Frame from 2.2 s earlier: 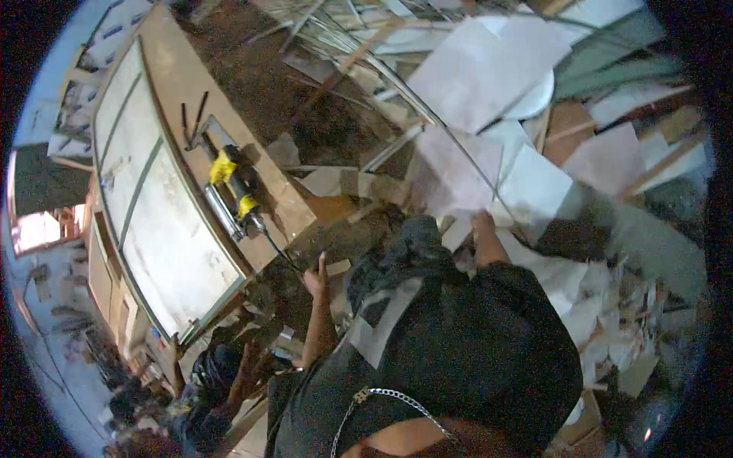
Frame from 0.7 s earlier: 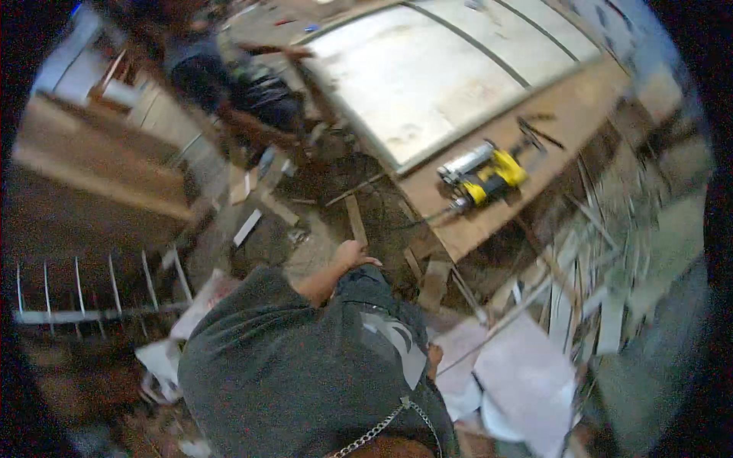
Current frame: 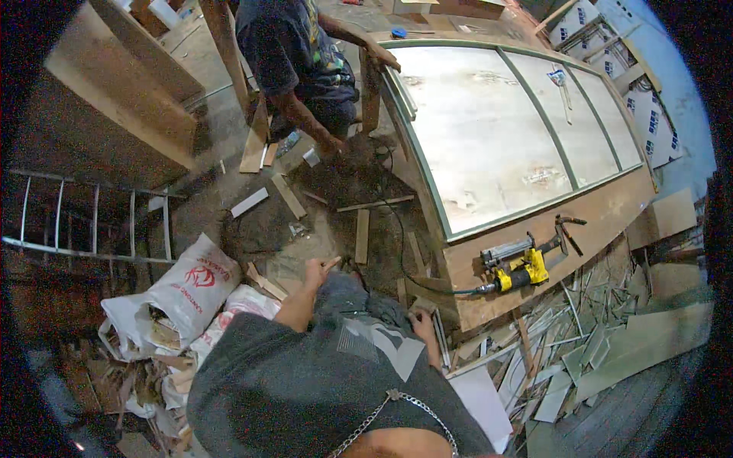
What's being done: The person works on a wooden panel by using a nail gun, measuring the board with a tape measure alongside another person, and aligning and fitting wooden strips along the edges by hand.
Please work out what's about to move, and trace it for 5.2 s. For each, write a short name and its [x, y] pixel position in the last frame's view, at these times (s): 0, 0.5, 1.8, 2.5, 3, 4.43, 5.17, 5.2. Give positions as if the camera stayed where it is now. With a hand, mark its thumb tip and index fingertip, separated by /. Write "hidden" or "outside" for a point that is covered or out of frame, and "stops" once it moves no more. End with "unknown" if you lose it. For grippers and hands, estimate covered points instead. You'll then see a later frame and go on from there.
small thin pale stick: [332, 263] [288, 265] [316, 189] [318, 192] [323, 200] [317, 206] [329, 194] [327, 197]
left hand: [344, 258]/[327, 266] [293, 258]/[291, 272] [324, 185]/[305, 194] [324, 187]/[308, 200] [329, 197]/[311, 205] [321, 200]/[312, 219] [334, 187]/[324, 202] [332, 190]/[322, 201]
right hand: [412, 311]/[417, 309] [423, 192]/[429, 189] [425, 166]/[435, 163] [426, 163]/[435, 163] [426, 164]/[436, 163] [408, 163]/[417, 137] stops

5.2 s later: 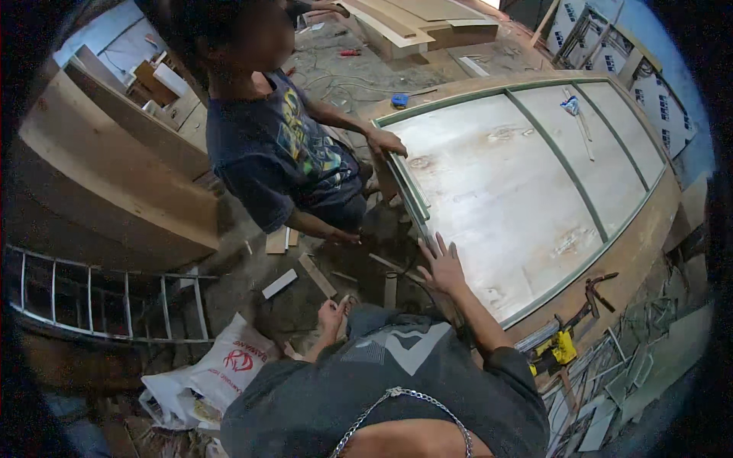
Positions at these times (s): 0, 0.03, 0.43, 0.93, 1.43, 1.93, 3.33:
small thin pale stick: [345, 301] [343, 303] [344, 309] [340, 312] [344, 313] [342, 312] [330, 324]
left hand: [348, 295]/[341, 308] [347, 297]/[339, 307] [345, 304]/[342, 309] [341, 307]/[335, 322] [342, 306]/[341, 313] [342, 307]/[339, 312] [336, 322]/[337, 325]

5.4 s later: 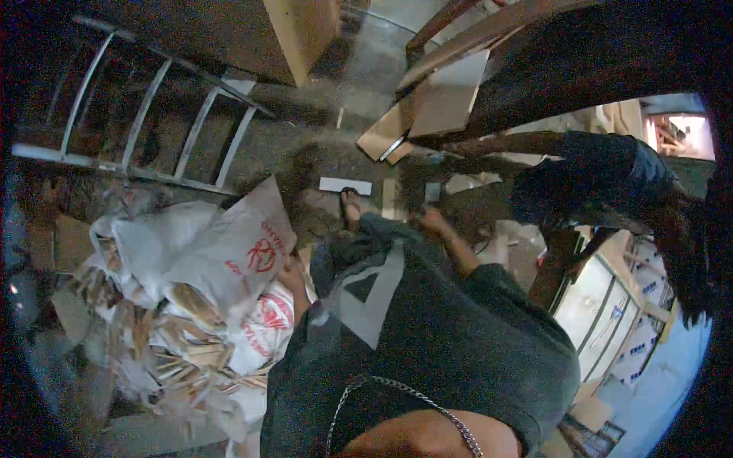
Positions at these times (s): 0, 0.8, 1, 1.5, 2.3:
small thin pale stick: [294, 254] [224, 149] [220, 110] [256, 102] [319, 103]
left hand: [284, 256]/[288, 255] [228, 143]/[233, 150] [224, 110]/[223, 121] [263, 98]/[257, 107] [326, 106]/[322, 101]
right hand: [413, 214]/[417, 205] [369, 252]/[374, 257] [341, 227]/[345, 232] [333, 223]/[333, 226] [340, 233]/[339, 237]

